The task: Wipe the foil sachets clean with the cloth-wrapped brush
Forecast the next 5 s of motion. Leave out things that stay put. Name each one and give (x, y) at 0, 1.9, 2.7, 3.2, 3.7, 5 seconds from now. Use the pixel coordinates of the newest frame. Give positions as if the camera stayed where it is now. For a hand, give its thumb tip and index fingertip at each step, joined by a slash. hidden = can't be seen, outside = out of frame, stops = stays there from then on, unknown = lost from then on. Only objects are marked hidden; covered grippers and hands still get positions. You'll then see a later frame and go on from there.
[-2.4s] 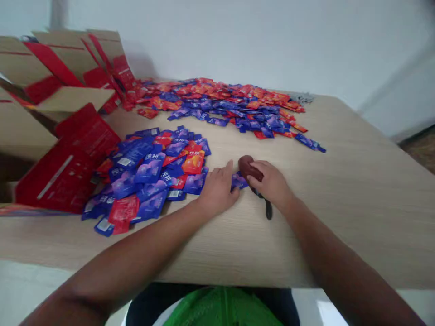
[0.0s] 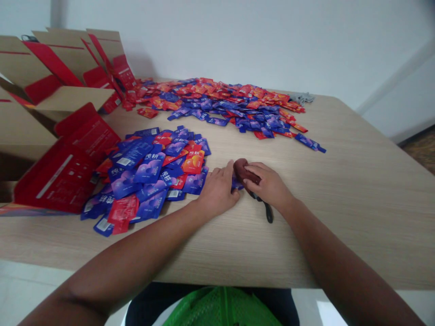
brown cloth-wrapped brush: (249, 176) (257, 168) (257, 167) (258, 167) (260, 167) (241, 181)
purple foil sachet: (237, 183) (128, 141) hidden hidden hidden hidden
purple foil sachet: (217, 121) (217, 121) (221, 121) (225, 126) (236, 152) hidden
left hand: (235, 190)/(234, 161) (137, 139)/(130, 132) (226, 130)/(220, 117) (234, 132)/(225, 124) (237, 161)/(239, 155) (241, 203)/(244, 198)
right hand: (246, 181)/(241, 170) (256, 169)/(255, 160) (256, 170)/(255, 159) (256, 170)/(255, 159) (259, 167)/(258, 159) (242, 184)/(231, 171)

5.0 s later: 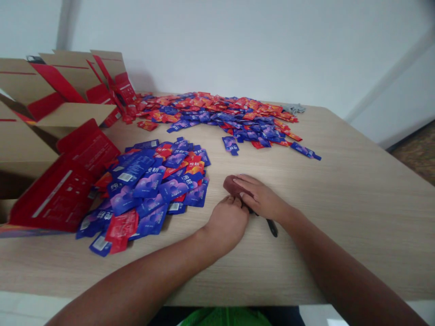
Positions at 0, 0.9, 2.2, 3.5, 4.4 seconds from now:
brown cloth-wrapped brush: (242, 191) (242, 186) (242, 188) (246, 181) (261, 171)
purple foil sachet: hidden (249, 206) hidden (244, 196) (241, 180)
left hand: (243, 213)/(245, 208) (246, 213)/(246, 208) (243, 213)/(245, 209) (243, 211)/(246, 206) (237, 192)/(237, 194)
right hand: (243, 194)/(231, 181) (245, 188)/(232, 179) (244, 191)/(232, 182) (247, 186)/(238, 174) (250, 176)/(252, 193)

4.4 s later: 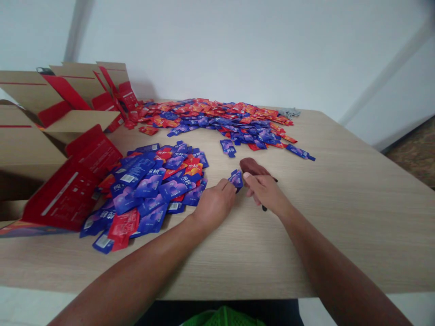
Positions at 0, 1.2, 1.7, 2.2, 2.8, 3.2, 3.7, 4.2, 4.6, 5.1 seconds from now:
purple foil sachet: (236, 179) (235, 177) (234, 183) (234, 193) (228, 184) (230, 186) (231, 193) (238, 186) (233, 173) (235, 173)
left hand: (233, 192)/(233, 194) (239, 184)/(235, 194) (232, 178)/(223, 190) (230, 178)/(224, 188) (224, 170)/(220, 180) (229, 175)/(234, 176) (231, 177)/(225, 186) (239, 186)/(230, 196) (236, 182)/(231, 191) (238, 185)/(233, 194)
right hand: (245, 176)/(248, 192) (240, 179)/(242, 191) (241, 177)/(243, 189) (241, 178)/(244, 190) (234, 186)/(239, 199) (232, 187)/(231, 198) (238, 179)/(242, 193) (244, 175)/(248, 188) (239, 179)/(240, 191) (237, 180)/(239, 191)

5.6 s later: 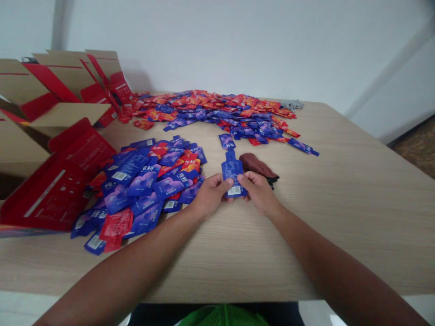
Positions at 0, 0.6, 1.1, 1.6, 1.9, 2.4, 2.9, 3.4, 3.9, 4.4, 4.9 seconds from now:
brown cloth-wrapped brush: (258, 167) (258, 167) (258, 167) (255, 166) (253, 168) (256, 172) (235, 191) (236, 178) (250, 166) (237, 185) (241, 178)
purple foil sachet: (234, 177) (235, 181) (233, 194) (238, 201) (241, 198) (239, 199) (242, 205) (239, 197) (240, 194) (242, 205) (240, 198)
left hand: (236, 178)/(231, 188) (232, 175)/(224, 186) (232, 180)/(226, 190) (237, 197)/(240, 193) (248, 213)/(246, 196) (250, 218)/(244, 194) (247, 215)/(239, 211) (247, 215)/(240, 211) (247, 214)/(241, 208) stops
right hand: (238, 175)/(241, 185) (238, 175)/(242, 185) (236, 180)/(240, 187) (248, 173)/(249, 177) (250, 173)/(250, 160) (257, 169)/(254, 161) (242, 192)/(231, 189) (240, 181)/(231, 178) (252, 168)/(248, 159) (242, 191)/(232, 185) (243, 183)/(237, 174)

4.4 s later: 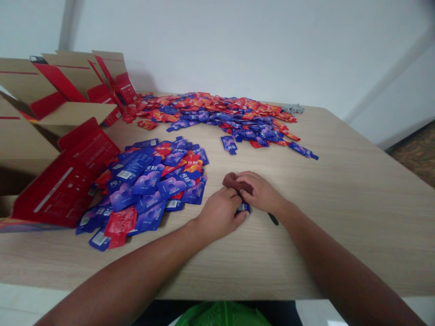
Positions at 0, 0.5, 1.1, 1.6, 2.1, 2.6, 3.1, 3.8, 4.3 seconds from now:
brown cloth-wrapped brush: (240, 186) (243, 179) (239, 183) (239, 183) (245, 176) (239, 183) stops
right hand: (243, 192)/(234, 186) (244, 185)/(238, 176) (242, 190)/(232, 180) (242, 189)/(233, 179) (247, 180)/(241, 170) (241, 190)/(232, 181) (242, 186)/(236, 176) stops

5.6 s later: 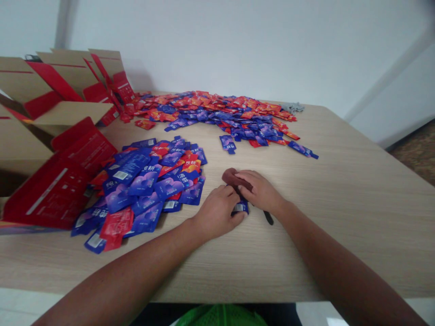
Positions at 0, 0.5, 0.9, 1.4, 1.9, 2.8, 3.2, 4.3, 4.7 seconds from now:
brown cloth-wrapped brush: (239, 182) (242, 177) (236, 184) (241, 181) (238, 184) (246, 176) (238, 183) (237, 183) (242, 179)
right hand: (241, 187)/(233, 177) (244, 183)/(237, 172) (239, 190)/(230, 181) (242, 185)/(235, 175) (241, 188)/(233, 177) (246, 180)/(241, 171) (240, 190)/(231, 179) (240, 190)/(231, 179) (242, 185)/(236, 174)

